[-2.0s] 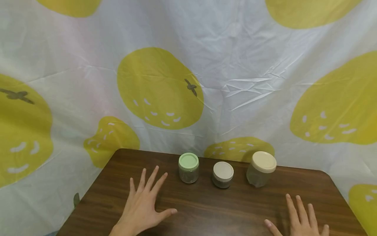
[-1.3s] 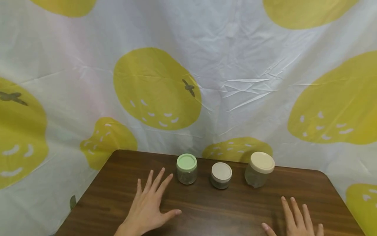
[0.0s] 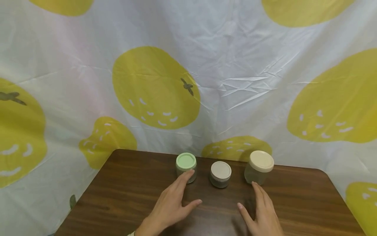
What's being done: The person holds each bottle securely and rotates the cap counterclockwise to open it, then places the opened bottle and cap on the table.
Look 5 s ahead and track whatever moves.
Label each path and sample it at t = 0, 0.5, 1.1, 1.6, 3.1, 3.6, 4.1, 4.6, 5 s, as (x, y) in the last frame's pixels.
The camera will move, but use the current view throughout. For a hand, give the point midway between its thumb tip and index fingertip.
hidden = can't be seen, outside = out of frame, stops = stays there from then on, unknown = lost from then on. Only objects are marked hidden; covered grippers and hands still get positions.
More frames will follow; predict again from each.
small clear jar: (220, 180) (220, 180) (220, 180) (220, 180) (220, 178) (220, 182) (216, 195) (213, 212) (215, 216)
white screw lid: (221, 170) (221, 170) (221, 170) (221, 170) (222, 170) (226, 174) (225, 189) (223, 206) (226, 211)
left hand: (199, 181) (205, 175) (210, 170) (211, 169) (219, 170) (220, 174) (222, 188) (221, 203) (225, 208)
right hand: (244, 187) (240, 182) (232, 180) (230, 171) (223, 169) (226, 172) (225, 186) (223, 201) (223, 201)

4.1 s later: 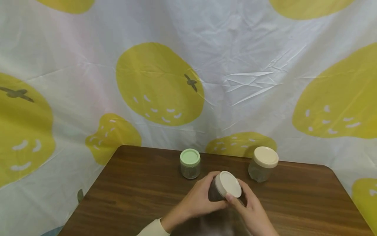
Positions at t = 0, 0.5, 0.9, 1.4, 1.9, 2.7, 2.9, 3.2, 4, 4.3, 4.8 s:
small clear jar: (220, 191) (217, 207) (219, 211) (220, 213) (220, 212) (220, 216) (221, 216) (222, 215) (219, 215) stops
white screw lid: (229, 185) (227, 202) (230, 207) (231, 207) (232, 207) (231, 211) (232, 212) (232, 211) (230, 211) (232, 214) (232, 214)
left hand: (226, 184) (225, 198) (229, 204) (230, 205) (231, 204) (232, 206) (232, 207) (234, 208) (232, 209) stops
right hand: (229, 181) (227, 196) (227, 197) (228, 199) (226, 199) (226, 201) (230, 191) (233, 197) (225, 204) (226, 205) (225, 201)

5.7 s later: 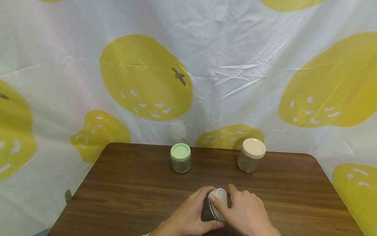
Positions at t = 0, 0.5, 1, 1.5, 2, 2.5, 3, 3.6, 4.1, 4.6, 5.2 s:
small clear jar: (209, 208) (208, 206) (208, 205) (208, 202) (209, 195) (209, 181) (212, 171) (214, 163) stops
white screw lid: (219, 204) (220, 201) (223, 201) (225, 199) (229, 197) (231, 194) (226, 192) (218, 183) (215, 180) (215, 181) (214, 183)
left hand: (221, 201) (218, 199) (219, 197) (216, 196) (214, 190) (212, 177) (215, 168) (215, 159) stops
right hand: (219, 193) (215, 193) (219, 195) (220, 192) (226, 192) (227, 191) (227, 191) (220, 182) (217, 178) (218, 178) (217, 181)

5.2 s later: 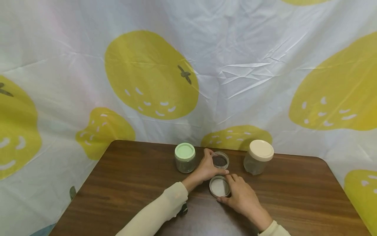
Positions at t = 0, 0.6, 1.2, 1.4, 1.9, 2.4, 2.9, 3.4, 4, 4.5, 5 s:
large ribbed clear jar: (256, 163) (256, 163) (256, 163) (256, 163) (257, 163) (256, 163) (255, 163) (256, 162) (245, 173) (228, 191) (222, 200)
beige screw lid: (261, 149) (261, 149) (261, 149) (261, 149) (261, 149) (261, 149) (260, 149) (262, 145) (255, 163) (238, 184) (233, 197)
left hand: (222, 159) (225, 156) (246, 151) (250, 151) (251, 152) (253, 151) (252, 151) (254, 148) (245, 165) (229, 184) (224, 193)
right hand: (221, 183) (226, 185) (263, 168) (269, 162) (262, 147) (260, 148) (258, 148) (259, 145) (250, 160) (238, 181) (232, 192)

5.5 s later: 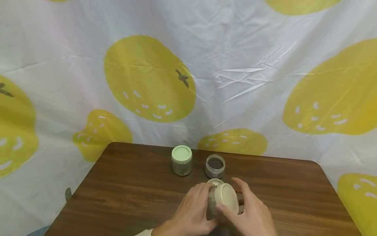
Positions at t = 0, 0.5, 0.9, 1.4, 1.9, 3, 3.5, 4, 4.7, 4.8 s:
right hand: (224, 186) (221, 190) (219, 192) (219, 192) (220, 193) (221, 196) (222, 196) (223, 198) (229, 188) (229, 193)

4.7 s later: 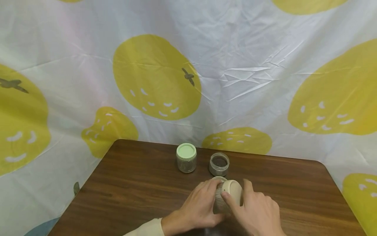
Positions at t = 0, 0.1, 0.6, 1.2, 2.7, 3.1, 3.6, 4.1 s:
right hand: (233, 185) (233, 190) (231, 191) (231, 190) (226, 190) (228, 182) (233, 192) (230, 190)

